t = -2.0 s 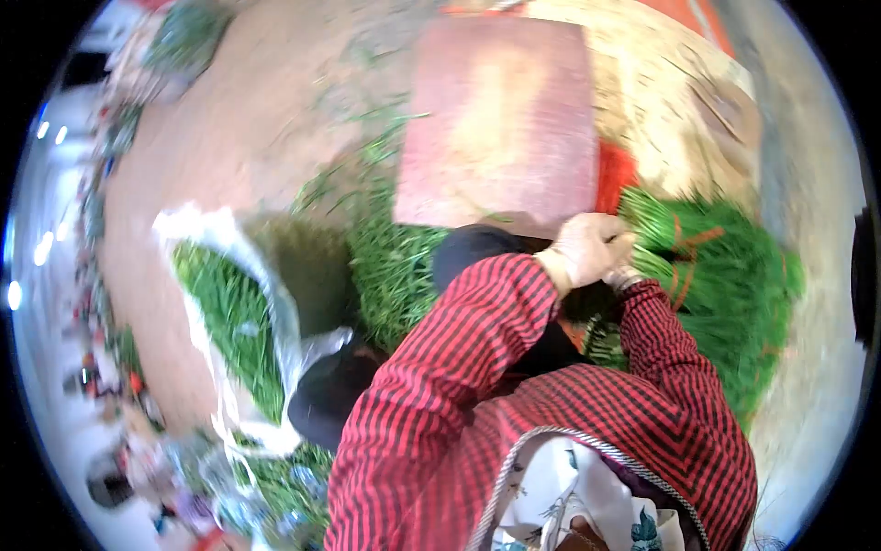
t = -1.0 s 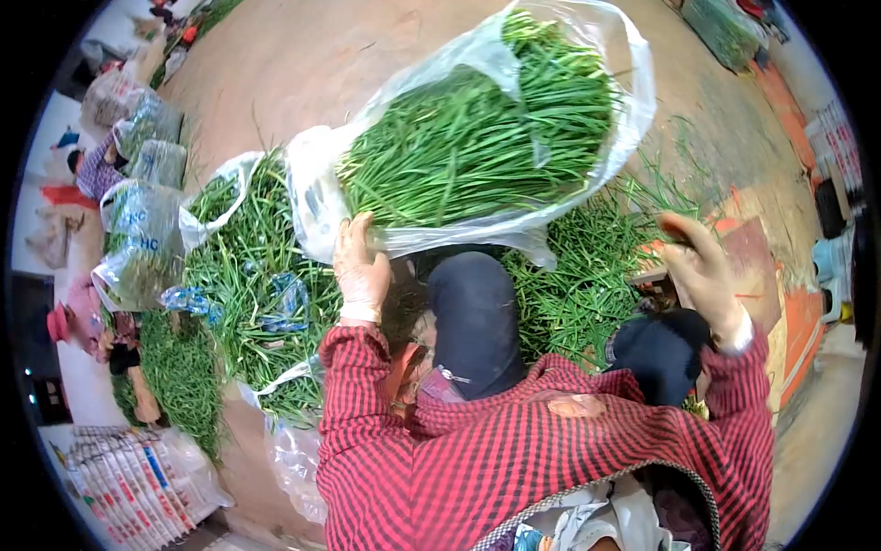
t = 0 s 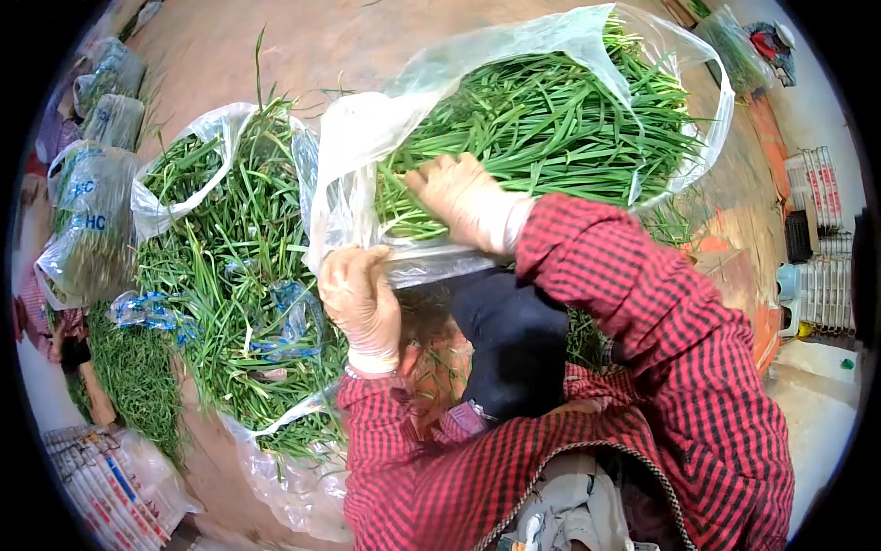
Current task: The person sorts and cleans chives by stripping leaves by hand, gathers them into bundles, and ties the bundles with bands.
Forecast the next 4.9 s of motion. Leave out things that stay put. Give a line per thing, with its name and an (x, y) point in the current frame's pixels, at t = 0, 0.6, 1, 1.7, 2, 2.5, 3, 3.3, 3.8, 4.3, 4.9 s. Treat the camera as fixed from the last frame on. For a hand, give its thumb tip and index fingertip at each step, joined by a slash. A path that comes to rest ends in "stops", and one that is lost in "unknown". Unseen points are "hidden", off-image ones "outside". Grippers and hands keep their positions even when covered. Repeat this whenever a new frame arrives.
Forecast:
bunch of chives: (496, 200) (493, 186) (519, 213) (629, 154) (687, 171) (745, 278) (677, 395) (628, 330) (621, 327) (639, 285) (648, 330)
large clear plastic bag of chives: (523, 138) (525, 129) (542, 130) (536, 127) (568, 184) stops
left hand: (379, 270)/(386, 254) (379, 200)/(388, 182) (434, 197)/(440, 161) (380, 129)/(374, 117) (519, 173)/(495, 120) (766, 369)/(782, 281) (663, 336)/(679, 352) (636, 313)/(658, 328) (687, 373)/(687, 368) (646, 315)/(661, 342) (663, 366)/(662, 367)
right hand: (450, 213)/(417, 176) (481, 189)/(446, 139) (476, 247)/(463, 111) (659, 147)/(655, 108) (772, 171)/(759, 145) (801, 357)/(833, 215) (678, 395)/(670, 373) (635, 317)/(635, 308) (657, 345)/(656, 336) (686, 328)/(681, 311) (674, 359)/(646, 354)

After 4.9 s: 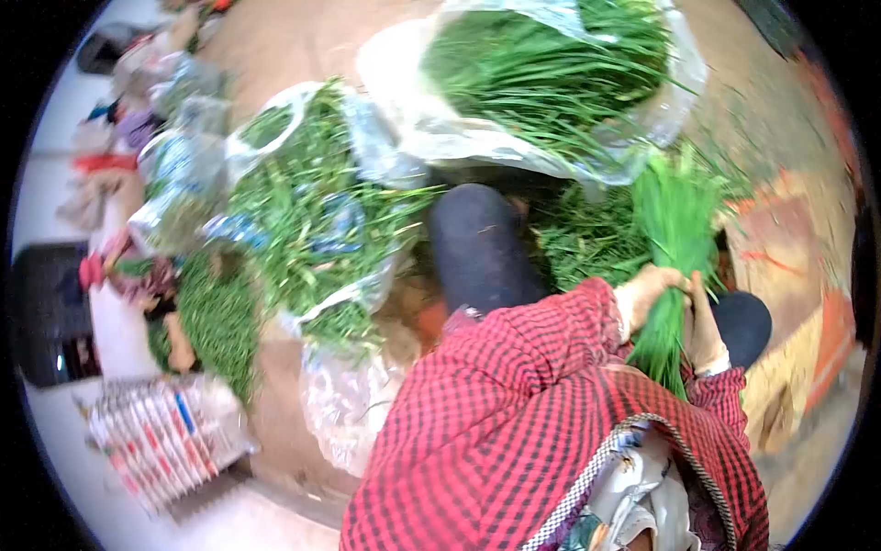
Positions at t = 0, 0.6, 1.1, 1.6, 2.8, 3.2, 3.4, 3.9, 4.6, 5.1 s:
bunch of chives: (674, 248) (694, 304) (589, 301) (578, 286) (591, 275) (595, 281) (585, 276) (573, 274) (585, 281) (585, 276)
left hand: (687, 281)/(689, 286) (597, 387)/(621, 330) (540, 414)/(565, 356) (520, 404)/(543, 358) (563, 381)/(565, 350) (558, 381)/(562, 345) (543, 381)/(553, 341) (525, 382)/(534, 343) (547, 377)/(554, 346) (510, 354)/(523, 312)
right hand: (702, 275)/(673, 273) (699, 211)/(682, 196) (665, 189)/(659, 184) (718, 245)/(728, 225) (631, 258)/(643, 220) (647, 268)/(643, 250) (665, 241)/(654, 215) (687, 244)/(693, 213) (648, 240)/(635, 233) (667, 269)/(690, 200)

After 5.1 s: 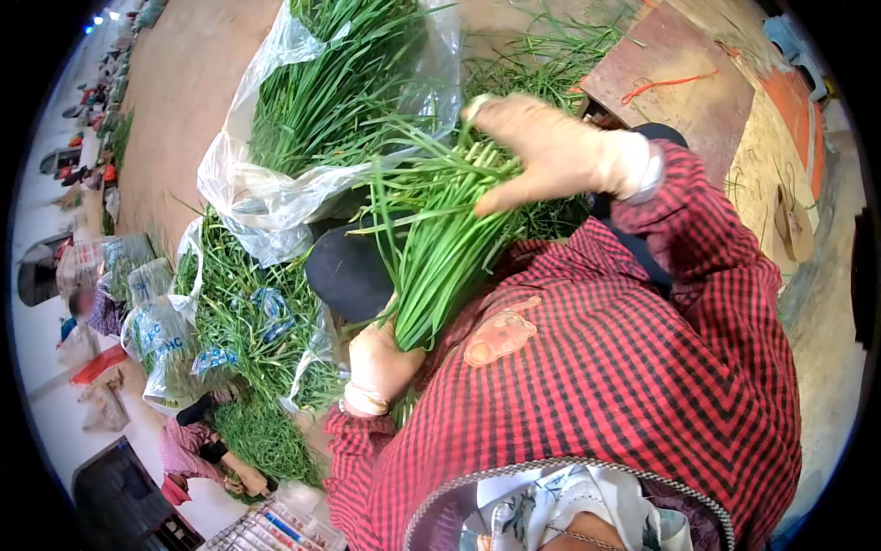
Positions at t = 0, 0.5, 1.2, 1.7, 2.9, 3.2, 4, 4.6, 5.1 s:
bunch of chives: (443, 241) (448, 248) (418, 231) (432, 260) (455, 272) stops
left hand: (415, 344)/(407, 305) (409, 336)/(391, 277) (388, 325)/(367, 276) (377, 343)/(377, 286) (387, 345)/(387, 314) (379, 352)/(379, 327) (388, 353)/(377, 319) (390, 356)/(382, 314) (387, 357)/(386, 317)
right hand: (484, 193)/(470, 112) (460, 148)/(457, 136) (498, 209)/(509, 191) (462, 204)/(452, 112) (494, 210)/(480, 173) (551, 138)/(549, 153) (552, 140)/(548, 135) (484, 219)/(496, 197) (498, 239)/(504, 226)

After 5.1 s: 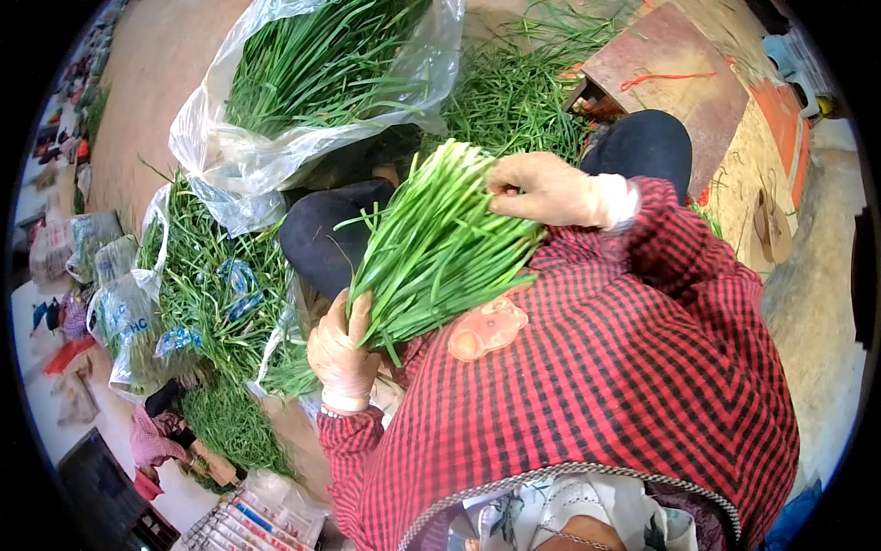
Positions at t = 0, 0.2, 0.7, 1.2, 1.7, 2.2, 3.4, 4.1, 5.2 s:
bunch of chives: (438, 248) (444, 245) (426, 257) (443, 244) (447, 246) (450, 258) (385, 196) (421, 209) (409, 208)
left hand: (364, 336)/(366, 291) (362, 332)/(363, 292) (355, 331)/(356, 283) (353, 318)/(363, 284) (360, 316)/(372, 291) (359, 312)/(377, 286) (397, 317)/(389, 283) (424, 331)/(420, 291) (414, 332)/(405, 294)
right hand: (494, 209)/(500, 196) (563, 201)/(563, 190) (442, 235)/(425, 211) (488, 134)/(484, 87) (457, 105)/(457, 114) (410, 212)/(415, 199) (489, 75)/(484, 54) (485, 91)/(496, 72) (502, 97)/(506, 90)

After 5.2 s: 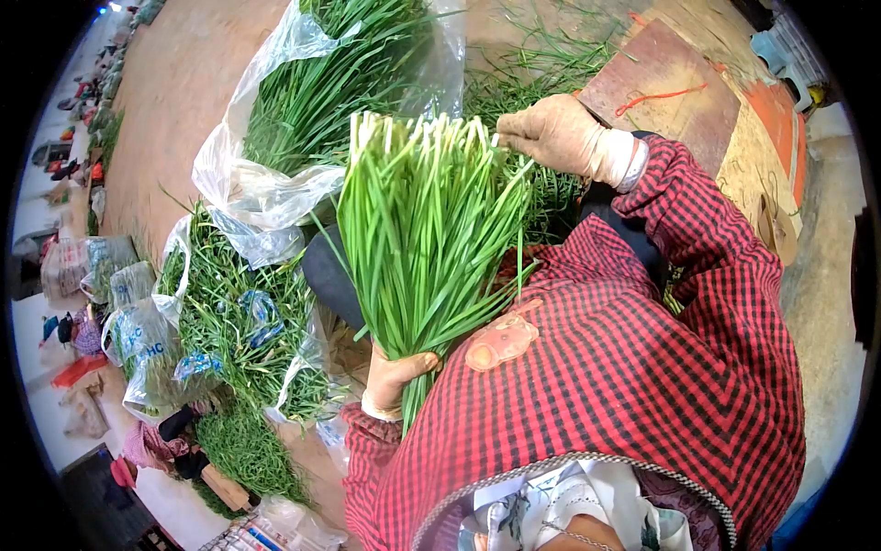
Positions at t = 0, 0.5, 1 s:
right hand: (504, 135)/(507, 128) (486, 172)/(489, 151) (458, 170)/(463, 152)

